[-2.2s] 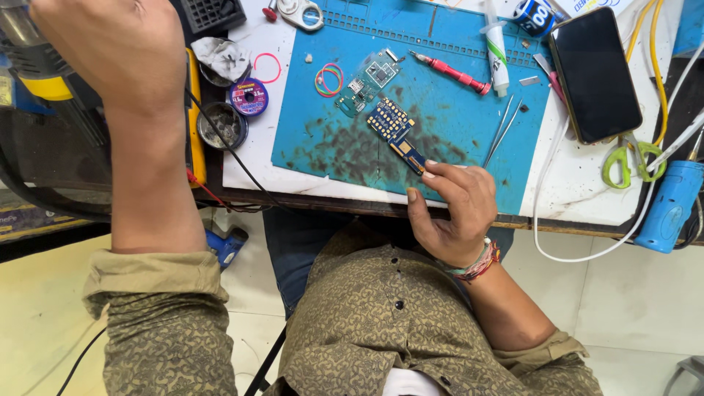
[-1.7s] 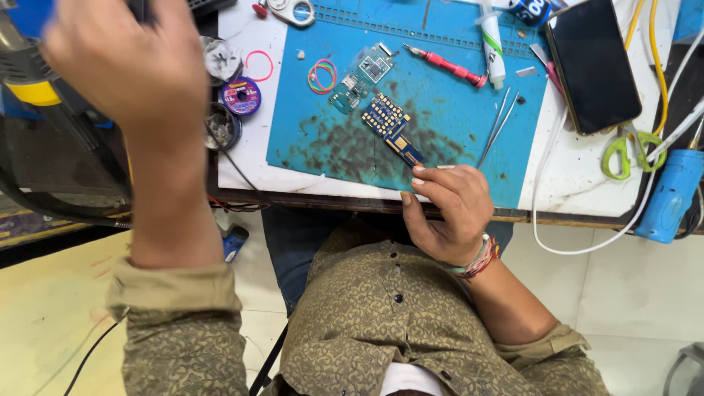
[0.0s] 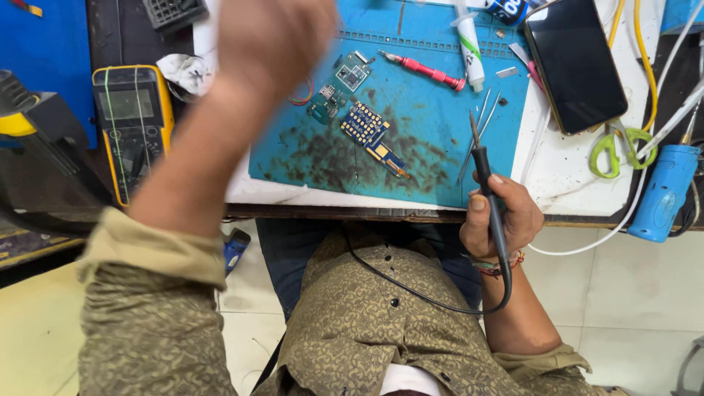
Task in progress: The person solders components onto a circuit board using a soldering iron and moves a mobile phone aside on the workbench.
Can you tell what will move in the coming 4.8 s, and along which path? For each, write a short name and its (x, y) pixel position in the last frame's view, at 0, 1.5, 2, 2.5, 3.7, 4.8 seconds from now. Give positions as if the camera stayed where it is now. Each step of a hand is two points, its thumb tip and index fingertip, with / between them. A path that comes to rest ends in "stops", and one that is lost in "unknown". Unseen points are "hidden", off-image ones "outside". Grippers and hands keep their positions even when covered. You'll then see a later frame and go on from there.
black soldering iron: (488, 198) (462, 220) (446, 216) stops
right hand: (481, 191)/(495, 174) (444, 198)/(448, 184) (420, 194)/(429, 188) stops

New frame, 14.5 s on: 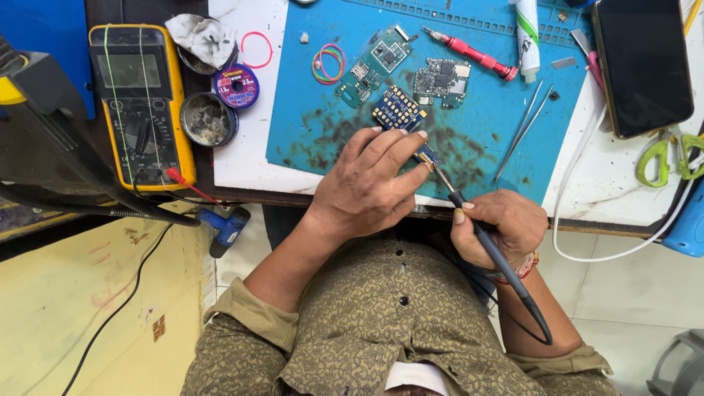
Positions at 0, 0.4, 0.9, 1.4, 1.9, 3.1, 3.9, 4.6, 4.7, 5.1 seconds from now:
left hand: (412, 192)/(425, 163) (316, 170)/(285, 143) (337, 167)/(301, 127) (432, 179)/(406, 121) (428, 194)/(417, 151) (431, 202)/(419, 165) stops
right hand: (463, 206)/(471, 207) (472, 205)/(484, 205) (465, 207)/(480, 207) (474, 204)/(489, 204) (459, 204)/(470, 201) (456, 206)/(464, 203) stops

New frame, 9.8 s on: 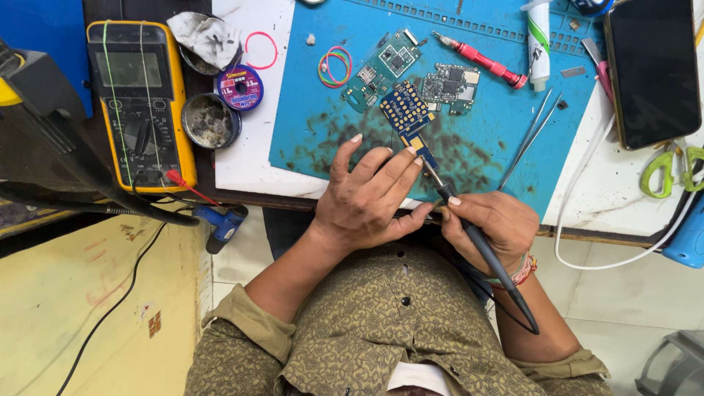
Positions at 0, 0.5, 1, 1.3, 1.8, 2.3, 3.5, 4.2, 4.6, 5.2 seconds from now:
blue keypad circuit board: (409, 121) (410, 121) (423, 153) stops
black soldering iron: (473, 233) (478, 231) (493, 235) (493, 238) (488, 237) stops
left hand: (429, 203)/(417, 159) (428, 201)/(417, 163) (402, 163)/(436, 115) (417, 170)/(417, 126) (420, 178)/(427, 160) stops
right hand: (446, 208)/(455, 200) (454, 206)/(463, 199) (476, 206)/(497, 198) (472, 206)/(490, 198) (464, 199)/(477, 199) (457, 200)/(468, 199) stops

